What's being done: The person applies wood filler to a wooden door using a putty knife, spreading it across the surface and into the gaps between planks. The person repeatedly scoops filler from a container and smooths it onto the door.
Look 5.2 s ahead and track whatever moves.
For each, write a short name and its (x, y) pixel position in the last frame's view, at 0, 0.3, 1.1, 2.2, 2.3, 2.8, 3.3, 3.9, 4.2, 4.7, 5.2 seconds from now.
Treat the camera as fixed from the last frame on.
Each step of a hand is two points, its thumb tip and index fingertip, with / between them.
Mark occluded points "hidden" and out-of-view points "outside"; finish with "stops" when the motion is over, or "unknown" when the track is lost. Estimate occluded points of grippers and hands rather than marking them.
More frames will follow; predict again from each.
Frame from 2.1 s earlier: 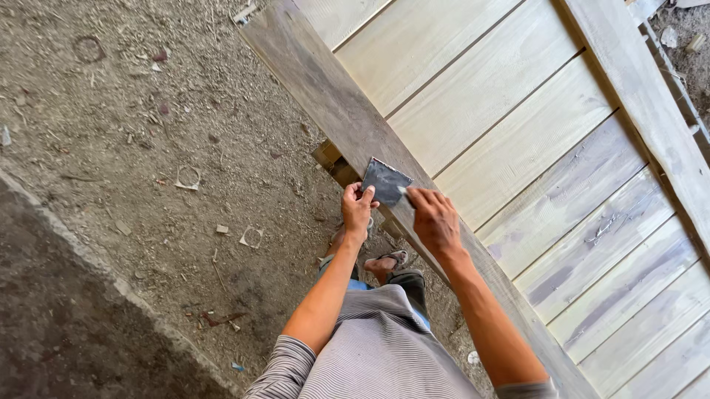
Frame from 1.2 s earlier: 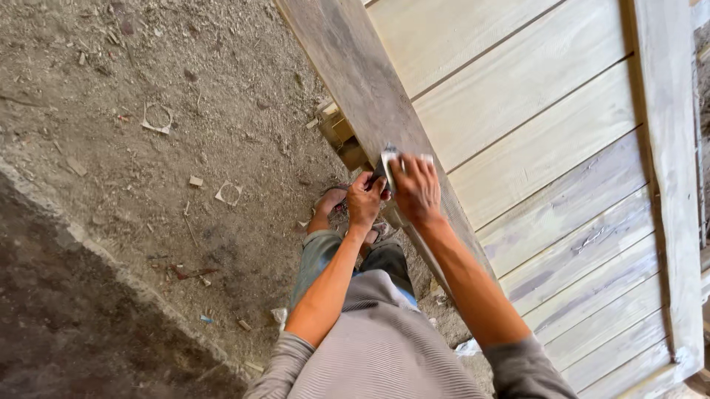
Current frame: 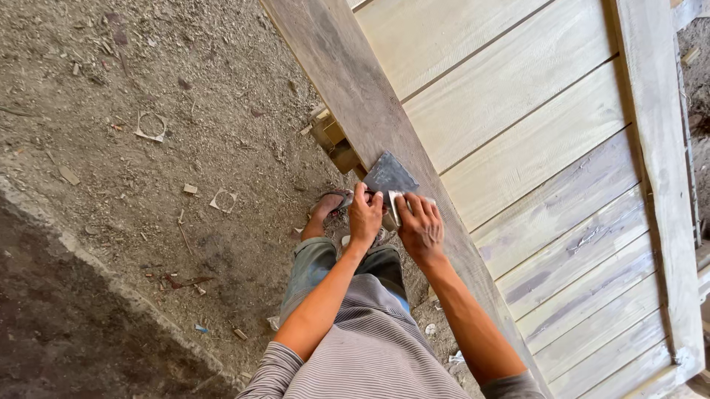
dark square metal scraper plate: (389, 175) (386, 177) (387, 185) outside outside (500, 370) outside outside outside outside outside
shiny metal putty scraper blade: (396, 205) (399, 200) (386, 149) outside outside outside outside (476, 392) (479, 390) outside outside
left hand: (380, 191)/(373, 191) (379, 192)/(373, 192) (379, 200)/(374, 199) (547, 398)/(542, 395) (545, 393)/(538, 390) (518, 364)/(513, 355) outside outside outside outside/(550, 398) outside
right hand: (399, 206)/(399, 190) (396, 199)/(397, 185) (397, 163)/(389, 153) outside outside outside outside outside/(473, 395) outside/(480, 393) outside outside

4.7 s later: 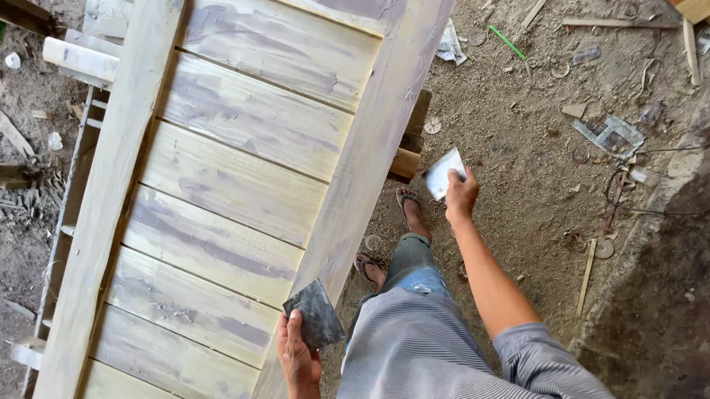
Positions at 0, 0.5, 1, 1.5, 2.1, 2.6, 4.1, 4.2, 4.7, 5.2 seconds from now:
dark square metal scraper plate: (314, 316) (322, 311) (318, 314) (319, 308) (335, 269) (331, 294) (275, 319) (274, 323) (278, 333) (254, 326)
shiny metal putty scraper blade: (445, 174) (419, 176) (385, 193) (442, 194) (408, 265) (392, 279) (325, 271) (326, 283) (336, 284) (362, 289)
left hand: (293, 312)/(298, 304) (300, 307)/(306, 302) (300, 313)/(304, 308) (297, 308)/(300, 295) (317, 268)/(303, 253) (320, 292)/(297, 281) (256, 329)/(248, 316) (255, 327)/(245, 316) (268, 333)/(245, 332) (238, 332)/(228, 324)
right hand: (452, 170)/(455, 163) (418, 186)/(424, 170) (394, 208)/(390, 190) (454, 197)/(455, 175) (365, 222)/(338, 233) (344, 225)/(311, 243) (339, 266)/(339, 237) (341, 285)/(332, 246) (339, 303)/(327, 258) (358, 294)/(344, 263)

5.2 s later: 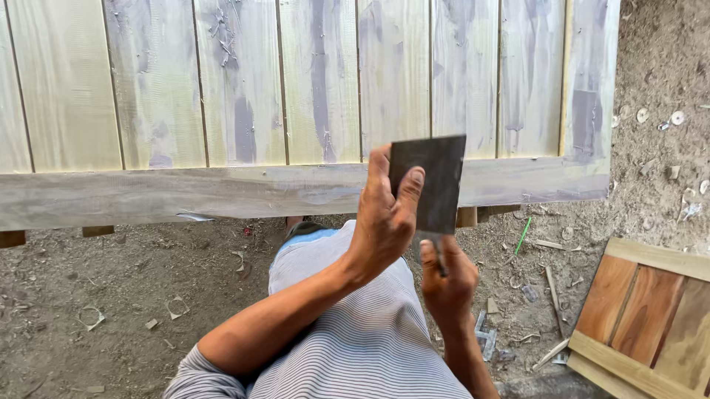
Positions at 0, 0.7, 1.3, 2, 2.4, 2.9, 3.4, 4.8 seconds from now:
dark square metal scraper plate: (428, 183) (466, 202) (512, 239) (437, 206) (428, 212) (409, 219) (288, 225) (490, 252)
shiny metal putty scraper blade: (435, 248) (484, 244) (547, 244) (443, 248) (429, 237) (436, 245) (444, 252) (534, 313)
left hand: (414, 169)/(408, 153) (458, 194)/(455, 175) (511, 231)/(515, 216) (442, 197)/(429, 183) (435, 202)/(419, 189) (413, 208)/(402, 196) (285, 214)/(283, 203) (495, 242)/(488, 228)
right hand: (428, 246)/(448, 223) (470, 259)/(477, 242) (538, 255)/(541, 244) (457, 243)/(452, 241) (439, 232)/(438, 230) (445, 233)/(439, 235) (451, 252)/(460, 249) (531, 305)/(543, 286)

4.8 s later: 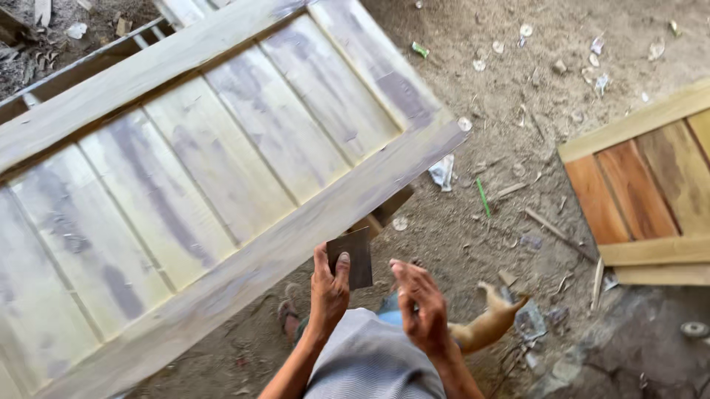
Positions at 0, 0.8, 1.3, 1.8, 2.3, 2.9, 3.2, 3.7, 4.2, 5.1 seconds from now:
dark square metal scraper plate: (351, 259) (534, 81) outside outside outside outside outside outside outside outside
shiny metal putty scraper blade: (408, 290) (701, 65) outside outside outside outside outside outside outside outside
left hand: (344, 249)/(337, 239) (523, 79)/(521, 87) outside outside outside outside outside outside outside outside
right hand: (406, 284)/(397, 261) (692, 91)/(687, 76) outside outside outside outside outside outside outside outside

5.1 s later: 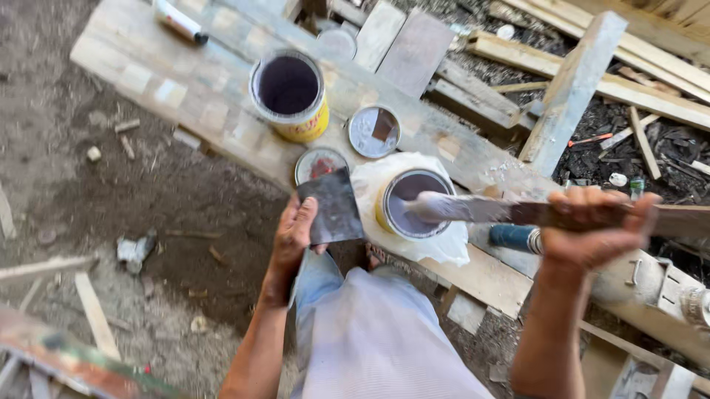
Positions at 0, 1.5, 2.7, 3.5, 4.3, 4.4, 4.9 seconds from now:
dark square metal scraper plate: (332, 207) (428, 205) (296, 177) (220, 180) (210, 194) (214, 193) (237, 190)
shiny metal putty scraper blade: (295, 284) (369, 229) (236, 215) (341, 196) (328, 183) (327, 182) (298, 188)
long wooden stirring stick: (555, 214) (447, 280) (510, 282) stops
left hand: (313, 197)/(325, 191) (419, 179)/(419, 195) (278, 146)/(295, 144) (197, 165)/(213, 165) (187, 182)/(206, 185) (192, 180)/(210, 186) (219, 172)/(241, 173)
right hand: (660, 205)/(610, 220) outside/(390, 371) (412, 259)/(390, 285) (343, 199)/(352, 195) (331, 196)/(330, 177) (332, 196)/(330, 180) (306, 195)/(301, 180)

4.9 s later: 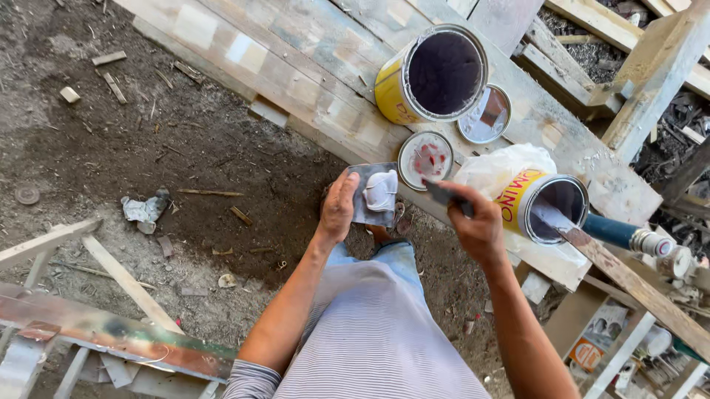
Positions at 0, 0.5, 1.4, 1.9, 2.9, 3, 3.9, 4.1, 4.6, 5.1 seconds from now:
dark square metal scraper plate: (373, 194) (402, 214) (385, 243) (254, 341) outside outside outside outside outside outside
shiny metal putty scraper blade: (444, 195) (422, 236) (422, 228) (263, 378) outside outside outside outside outside outside
left hand: (354, 174)/(371, 172) (384, 192)/(400, 195) (339, 232)/(356, 204) (227, 367)/(225, 322) outside outside outside outside outside outside
right hand: (455, 204)/(449, 186) (444, 247)/(420, 227) (444, 270)/(391, 281) (303, 379)/outside outside outside outside outside outside outside

